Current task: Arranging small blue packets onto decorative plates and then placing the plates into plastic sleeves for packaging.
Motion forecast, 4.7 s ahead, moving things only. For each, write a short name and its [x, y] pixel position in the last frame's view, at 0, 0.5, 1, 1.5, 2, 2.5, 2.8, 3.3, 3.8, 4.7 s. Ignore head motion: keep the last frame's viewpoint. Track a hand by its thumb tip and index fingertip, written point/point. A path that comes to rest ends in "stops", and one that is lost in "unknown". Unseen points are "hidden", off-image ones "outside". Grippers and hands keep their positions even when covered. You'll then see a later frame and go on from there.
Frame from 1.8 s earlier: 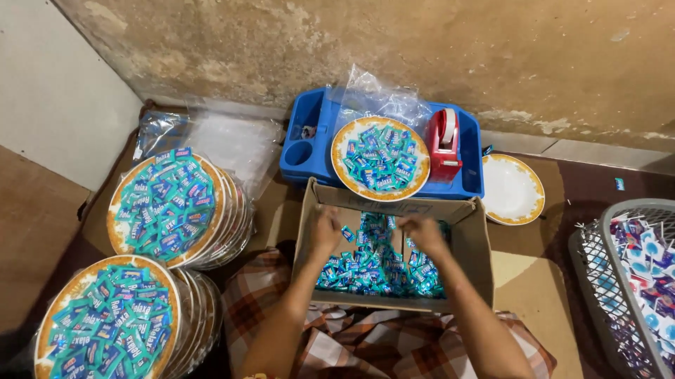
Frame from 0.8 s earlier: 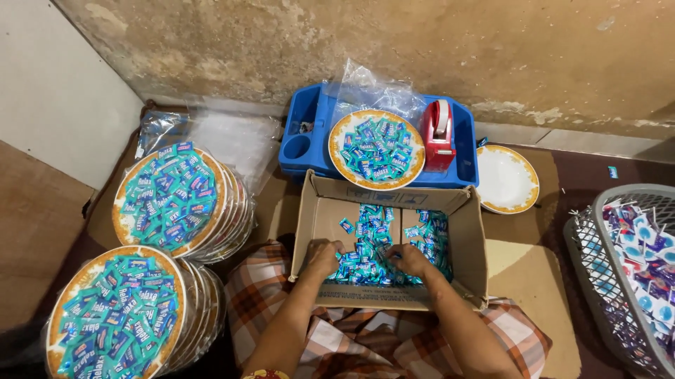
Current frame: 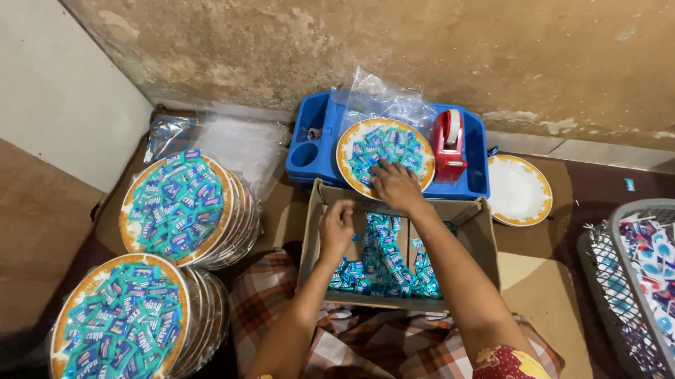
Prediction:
handful of small blue packets: hidden hidden hidden [344, 257] [367, 159] hidden hidden hidden hidden hidden
left hand: [348, 210]/[354, 203] [350, 250]/[350, 237] [349, 278]/[355, 265] [345, 260]/[347, 251] [369, 166]/[370, 150] [342, 277]/[348, 265] [349, 280]/[351, 272] [348, 260]/[349, 257] [370, 165]/[364, 152] [353, 271]/[350, 262]
right hand: [372, 178]/[371, 169] [412, 206]/[403, 206] [392, 286]/[384, 273] [402, 260]/[395, 254] [416, 179]/[415, 169] [390, 289]/[383, 273] [393, 279]/[388, 280] [397, 253]/[396, 247] [419, 174]/[421, 162] [391, 270]/[388, 266]

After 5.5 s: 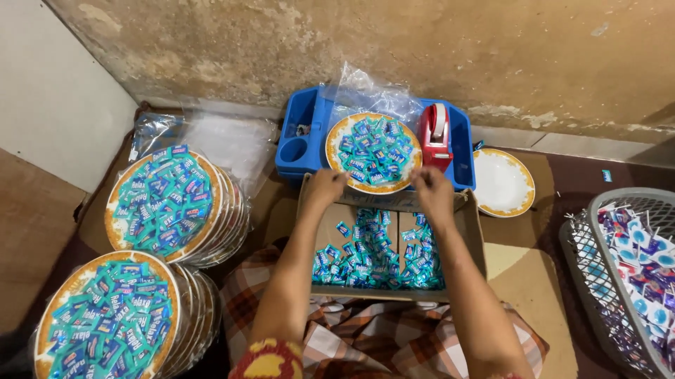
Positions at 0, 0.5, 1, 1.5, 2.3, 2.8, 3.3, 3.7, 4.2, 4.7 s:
white plate with orange patterned rim: [373, 154] [373, 154] [373, 154] [373, 154] [375, 155] [376, 166] [370, 165] [365, 172] [374, 172] [377, 151]
clear plastic sleeve: [374, 98] [374, 98] [374, 98] [374, 98] [370, 102] [363, 118] [359, 125] [354, 131] [359, 151] [380, 175]
left hand: [348, 177]/[343, 187] [336, 271]/[338, 260] [337, 262]/[337, 257] [353, 166]/[356, 157] [336, 141]/[335, 140] [333, 165]/[322, 164] [354, 181]/[350, 177] [338, 178]/[337, 176] [347, 213]/[350, 212] [356, 255]/[366, 253]
right hand: [410, 178]/[410, 176] [374, 284]/[369, 266] [378, 260]/[379, 252] [398, 170]/[398, 164] [403, 177]/[407, 175] [402, 189]/[407, 186] [402, 192]/[407, 188] [396, 201]/[400, 195] [393, 198]/[401, 195] [393, 179]/[407, 176]

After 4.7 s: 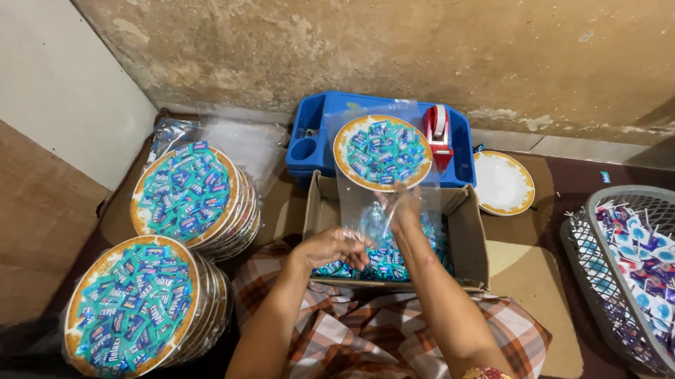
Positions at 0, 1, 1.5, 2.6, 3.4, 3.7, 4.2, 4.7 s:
white plate with orange patterned rim: [383, 153] [376, 154] [379, 156] [378, 157] [395, 186] [432, 195] [532, 217] [502, 251]
clear plastic sleeve: [386, 174] [383, 184] [385, 191] [379, 175] [394, 177] [431, 187] [534, 213] [502, 245]
left hand: [364, 248]/[373, 247] [355, 184]/[348, 174] [353, 192]/[350, 186] [359, 173]/[346, 171] [346, 171]/[362, 167] [384, 186]/[396, 178] [486, 186]/[489, 187] [467, 241]/[463, 245]
right hand: [399, 178]/[411, 176] [420, 239]/[406, 229] [422, 182]/[428, 187] [402, 172]/[409, 176] [430, 214]/[417, 192] [479, 222]/[460, 201] [579, 247]/[563, 227] [544, 262]/[533, 253]

